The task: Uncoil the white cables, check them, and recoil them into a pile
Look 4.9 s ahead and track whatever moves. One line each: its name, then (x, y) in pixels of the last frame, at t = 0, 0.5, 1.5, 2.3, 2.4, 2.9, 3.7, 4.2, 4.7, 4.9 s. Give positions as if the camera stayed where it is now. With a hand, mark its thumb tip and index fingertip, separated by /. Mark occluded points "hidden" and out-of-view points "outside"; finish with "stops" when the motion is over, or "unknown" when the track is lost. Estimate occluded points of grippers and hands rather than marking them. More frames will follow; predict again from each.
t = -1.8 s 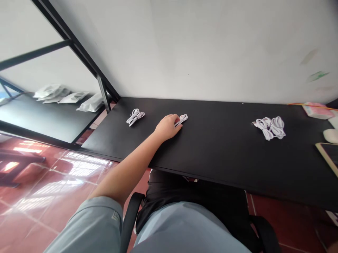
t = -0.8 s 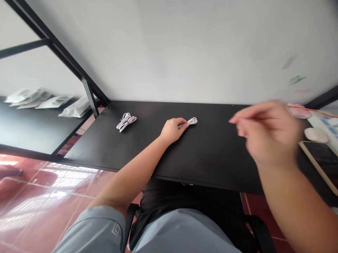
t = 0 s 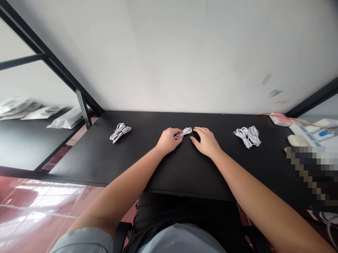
white USB cable: (183, 133) (185, 132) (187, 135) (187, 135) (187, 135) (187, 133) (185, 133) (185, 130) (184, 129) (181, 126)
left hand: (181, 137)/(183, 133) (183, 135)/(185, 133) (187, 137)/(186, 137) (187, 136)/(185, 137) (186, 136)/(184, 137) (186, 134)/(183, 134) (189, 138)/(186, 126) (188, 137)/(185, 123) (185, 135)/(186, 123) (182, 132)/(184, 122)
right hand: (193, 136)/(192, 130) (192, 137)/(191, 129) (189, 137)/(187, 137) (190, 136)/(190, 139) (190, 136)/(190, 138) (192, 135)/(191, 137) (190, 138)/(189, 138) (190, 137)/(190, 138) (186, 132)/(187, 134) (185, 131)/(186, 131)

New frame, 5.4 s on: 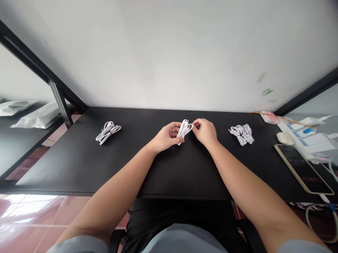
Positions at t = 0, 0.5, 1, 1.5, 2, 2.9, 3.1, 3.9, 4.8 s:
left hand: (185, 141)/(185, 126) (184, 135)/(181, 126) (185, 132)/(184, 130) (183, 132)/(182, 127) (184, 133)/(182, 126) (175, 126)/(175, 124) (173, 124)/(173, 122) (175, 123)/(173, 123) (178, 126)/(174, 125)
right hand: (192, 126)/(192, 127) (189, 126)/(186, 127) (188, 129)/(184, 128) (184, 132)/(181, 131) (185, 131)/(184, 131) (197, 119)/(192, 119) (202, 116)/(197, 119) (199, 117)/(192, 127) (195, 120)/(189, 126)

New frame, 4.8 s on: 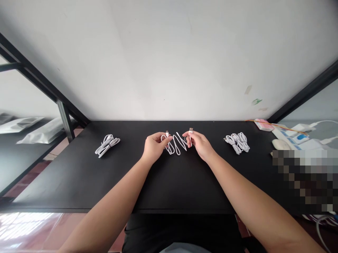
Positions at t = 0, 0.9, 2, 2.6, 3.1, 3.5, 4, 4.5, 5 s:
white USB cable: (175, 143) (176, 143) (178, 143) (178, 144) (178, 142) (174, 131) (173, 132) (174, 132) (174, 144)
left hand: (173, 137)/(170, 136) (171, 135)/(173, 134) (172, 135)/(175, 137) (172, 135)/(176, 139) (174, 139)/(175, 137) (171, 138)/(173, 133) (171, 138)/(174, 134) (171, 138)/(173, 133) (162, 132)/(164, 131)
right hand: (189, 131)/(184, 137) (190, 138)/(193, 137) (187, 132)/(187, 135) (185, 135)/(185, 136) (182, 140)/(182, 136) (187, 139)/(182, 133) (187, 139)/(182, 133) (187, 139)/(182, 133) (191, 133)/(190, 130)

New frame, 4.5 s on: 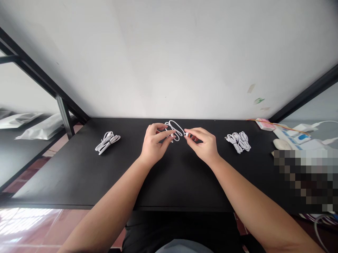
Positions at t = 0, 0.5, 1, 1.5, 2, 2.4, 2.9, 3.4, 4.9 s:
white USB cable: (175, 130) (176, 142) (177, 144) (177, 148) (176, 149) (180, 142) (176, 140) (176, 141) (181, 135)
left hand: (173, 136)/(175, 131) (164, 130)/(166, 129) (165, 136)/(160, 137) (161, 139)/(159, 142) (162, 132)/(160, 136) (175, 131)/(171, 140) (175, 130)/(176, 138) (179, 133)/(178, 139) (150, 123)/(158, 122)
right hand: (188, 137)/(184, 131) (193, 131)/(192, 128) (188, 136)/(186, 139) (185, 146)/(187, 144) (186, 136)/(188, 142) (188, 128)/(184, 132) (183, 131)/(178, 132) (184, 131)/(178, 131) (213, 122)/(208, 123)

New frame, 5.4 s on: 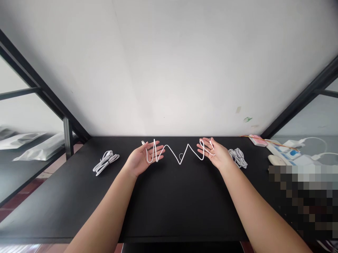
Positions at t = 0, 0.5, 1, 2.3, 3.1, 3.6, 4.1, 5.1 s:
white USB cable: (179, 153) (177, 154) (177, 153) (173, 166) (176, 164) (175, 163) (176, 165) (174, 148)
left hand: (150, 143)/(159, 143) (150, 144)/(158, 144) (149, 144)/(158, 143) (181, 164)/(173, 166) (179, 175)/(176, 153) (178, 168)/(171, 172) (179, 169)/(172, 172) (174, 152)/(171, 156)
right hand: (210, 138)/(205, 140) (212, 136)/(205, 138) (209, 140)/(204, 138) (179, 154)/(177, 155) (170, 168)/(173, 164) (178, 158)/(178, 159) (180, 160)/(182, 163) (185, 157)/(183, 160)

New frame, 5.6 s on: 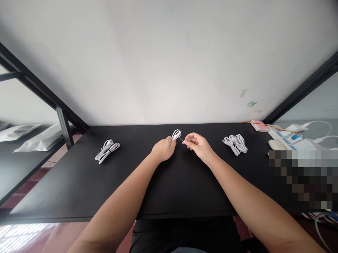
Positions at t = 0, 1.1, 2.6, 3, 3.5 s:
white USB cable: (175, 137) (182, 139) stops
left hand: (174, 140)/(172, 146) (180, 137)/(180, 146) (184, 138)/(180, 146) (185, 143)/(181, 145) (186, 140)/(178, 147)

